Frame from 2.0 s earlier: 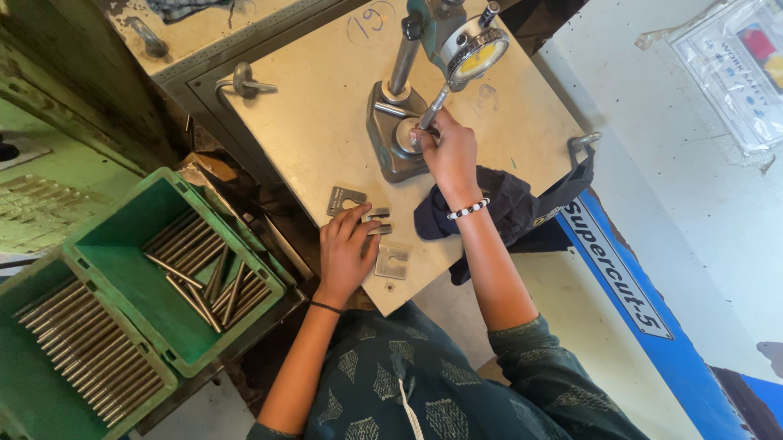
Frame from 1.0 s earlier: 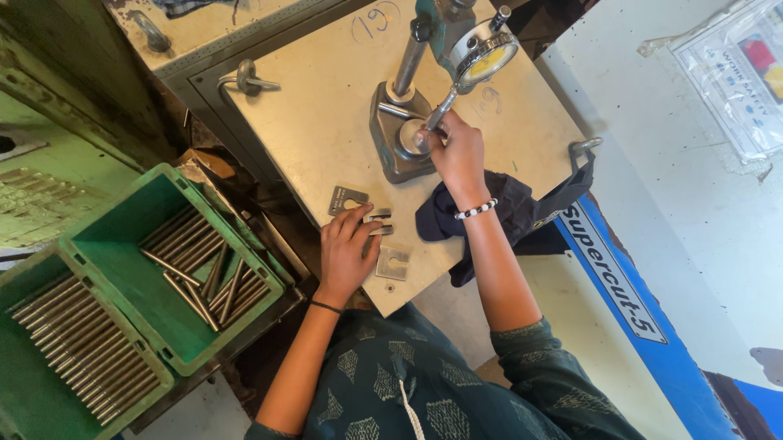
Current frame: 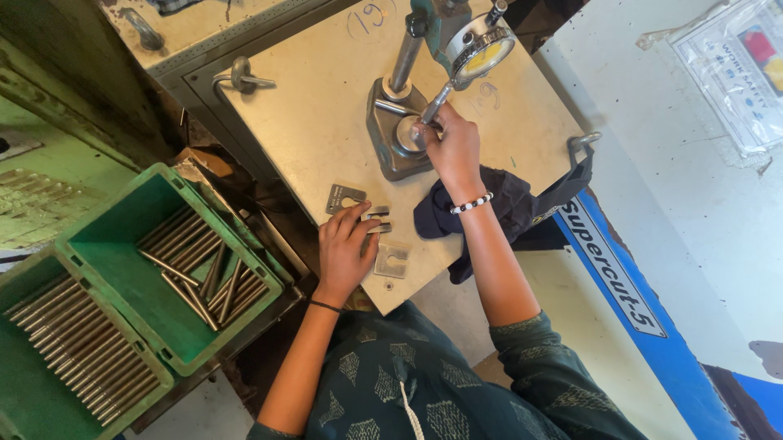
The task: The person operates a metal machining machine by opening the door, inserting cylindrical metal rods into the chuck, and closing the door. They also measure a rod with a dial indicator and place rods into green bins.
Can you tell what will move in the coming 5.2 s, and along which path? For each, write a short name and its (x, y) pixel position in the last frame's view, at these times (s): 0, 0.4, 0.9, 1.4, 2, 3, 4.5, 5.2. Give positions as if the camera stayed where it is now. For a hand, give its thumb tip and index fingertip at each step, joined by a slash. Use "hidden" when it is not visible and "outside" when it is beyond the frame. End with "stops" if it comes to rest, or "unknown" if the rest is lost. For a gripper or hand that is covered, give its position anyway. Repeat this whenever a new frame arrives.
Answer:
shiny machined steel rod: (433, 108) (437, 118) (455, 221) (435, 233) (407, 248) (420, 261) (418, 318) (456, 273)
silver snap gauge: (376, 219) (376, 219) (373, 224) (376, 241) (394, 255) (405, 266) (405, 325) (397, 272)
left hand: (375, 236)/(376, 224) (377, 238)/(376, 225) (377, 239)/(368, 201) (373, 250)/(379, 228) (393, 263)/(398, 236) (404, 283)/(407, 245) (414, 361)/(426, 292) (407, 292)/(411, 251)
right hand: (419, 125)/(427, 117) (419, 137)/(428, 131) (447, 221)/(446, 214) (467, 244)/(459, 236) (448, 260)/(423, 265) (443, 267)/(426, 291) (443, 324)/(430, 341) (437, 282)/(436, 292)

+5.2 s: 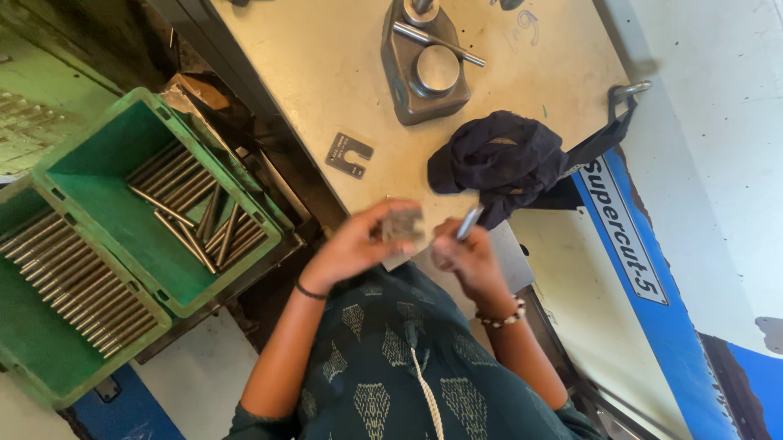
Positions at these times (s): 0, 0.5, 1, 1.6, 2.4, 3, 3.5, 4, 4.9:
shiny machined steel rod: (464, 230) (447, 206) (421, 198) (424, 230) (430, 251) (485, 252) (431, 367) outside outside
silver snap gauge: (401, 226) (408, 181) (408, 181) (408, 181) (408, 181) (408, 181) (408, 181) (408, 181) hidden
dark snap gauge: (349, 154) (363, 162) (352, 179) (400, 235) (424, 246) (378, 167) (363, 189) (363, 189) hidden
left hand: (411, 247)/(417, 204) (364, 187)/(370, 144) (360, 192)/(352, 166) (406, 220)/(422, 207) (425, 237)/(439, 228) (379, 180)/(373, 148) (430, 380)/(432, 364) outside outside
right hand: (443, 239)/(440, 248) (443, 213)/(435, 220) (421, 202)/(419, 195) (434, 229)/(415, 242) (425, 267)/(424, 264) (471, 265)/(470, 265) (415, 362)/(413, 354) outside outside

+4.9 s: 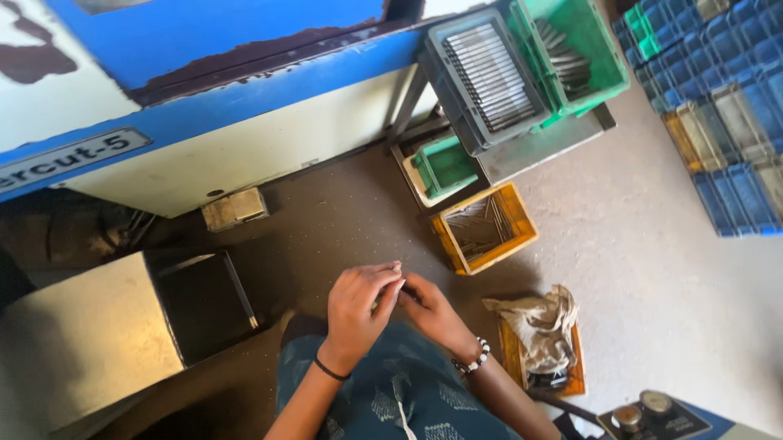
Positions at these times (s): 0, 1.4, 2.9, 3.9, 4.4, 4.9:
shiny machined steel rod: (407, 290) (496, 137) hidden hidden hidden hidden
dull unmachined steel rod: hidden hidden (549, 72) outside outside outside
blue sliding machine door with windows: (220, 34) (220, 34) (220, 34) outside outside outside
left hand: (397, 280)/(393, 275) (342, 118)/(341, 110) (409, 64)/(407, 55) outside outside outside
right hand: (394, 298)/(386, 284) (535, 118)/(500, 129) (562, 72)/(561, 63) outside outside outside

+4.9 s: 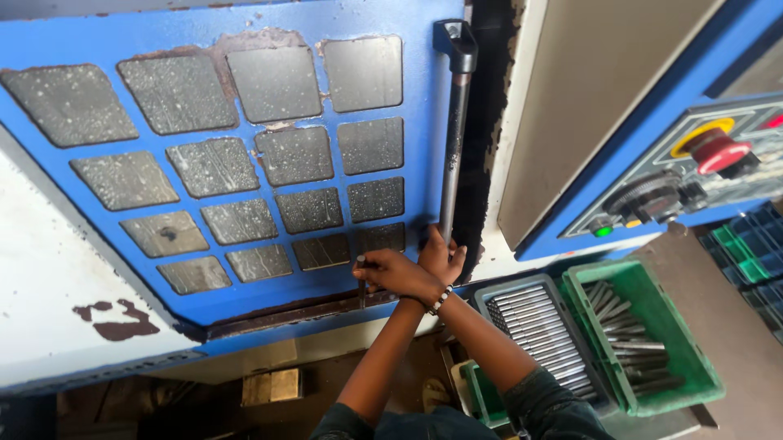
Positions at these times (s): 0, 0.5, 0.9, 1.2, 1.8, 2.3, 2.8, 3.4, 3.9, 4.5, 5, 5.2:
dull unmachined steel rod: (362, 280) (358, 284) (376, 276) (396, 281) (391, 279) (384, 278) (381, 277) (388, 271) (407, 263) (411, 273) stops
blue sliding machine door with windows: (239, 159) (229, 162) (248, 158) (251, 155) (248, 161) (253, 170) (254, 165) (265, 174) (286, 182) stops
left hand: (468, 242)/(446, 222) (466, 249)/(448, 227) (478, 242)/(459, 223) (482, 238)/(465, 223) (481, 241)/(466, 227) (475, 239)/(464, 229) (476, 240)/(465, 228) (483, 237)/(469, 220) (488, 235)/(471, 214) stops
right hand: (354, 274)/(354, 275) (351, 280)/(352, 281) (365, 265)/(369, 268) (379, 264)/(391, 269) (377, 273)/(388, 279) (374, 277)/(381, 276) (375, 279)/(383, 280) (376, 262)/(378, 275) (387, 252)/(399, 266) (395, 249)/(405, 267) (399, 247)/(395, 259) (400, 248)/(392, 258)

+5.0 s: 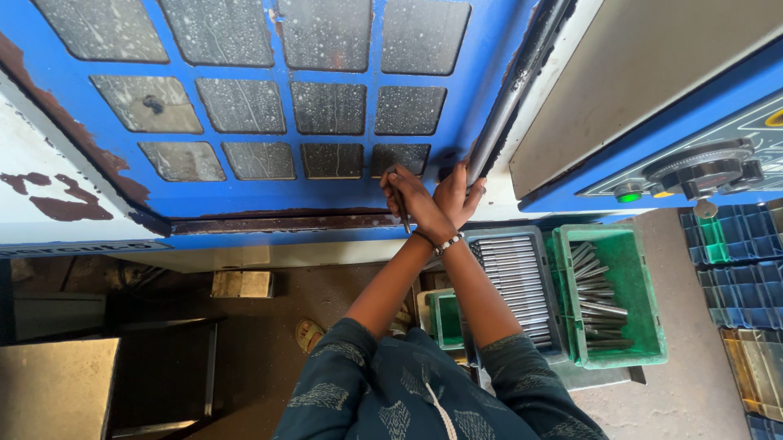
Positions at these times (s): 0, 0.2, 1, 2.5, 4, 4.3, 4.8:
dull unmachined steel rod: (400, 205) (400, 205) (397, 191) (385, 184) (368, 210) (370, 207) (366, 218)
blue sliding machine door with windows: (279, 71) (279, 72) (278, 72) (278, 74) (277, 64) (269, 61) (247, 48)
left hand: (490, 176)/(475, 151) (489, 176)/(474, 151) (489, 175)/(474, 151) (490, 175)/(476, 154) (487, 177)/(475, 153) (483, 177)/(472, 157) (470, 179)/(460, 161)
right hand: (390, 171)/(383, 182) (391, 172)/(380, 181) (388, 176)/(375, 180) (375, 180)/(368, 182) (357, 219)/(358, 220) (359, 215)/(360, 214) (356, 228)/(357, 216)

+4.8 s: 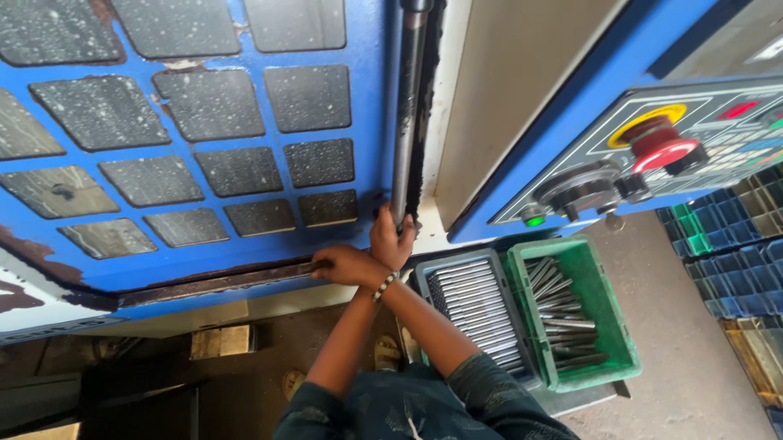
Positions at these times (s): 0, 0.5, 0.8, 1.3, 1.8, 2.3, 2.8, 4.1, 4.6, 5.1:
dull unmachined steel rod: (318, 265) (313, 273) (312, 268) (308, 261) (307, 265) (314, 266) (310, 275) (314, 278) (316, 262) (320, 246)
blue sliding machine door with windows: (165, 122) (162, 106) (185, 105) (168, 104) (191, 148) (193, 147) (196, 149) (190, 147) (197, 153) (196, 151)
right hand: (307, 277)/(309, 264) (307, 286)/(306, 270) (302, 281)/(304, 267) (300, 273)/(304, 257) (300, 274)/(302, 261) (300, 280)/(302, 266) (305, 286)/(304, 275) (313, 288)/(309, 274) (325, 270)/(307, 267) (324, 266)/(304, 263)

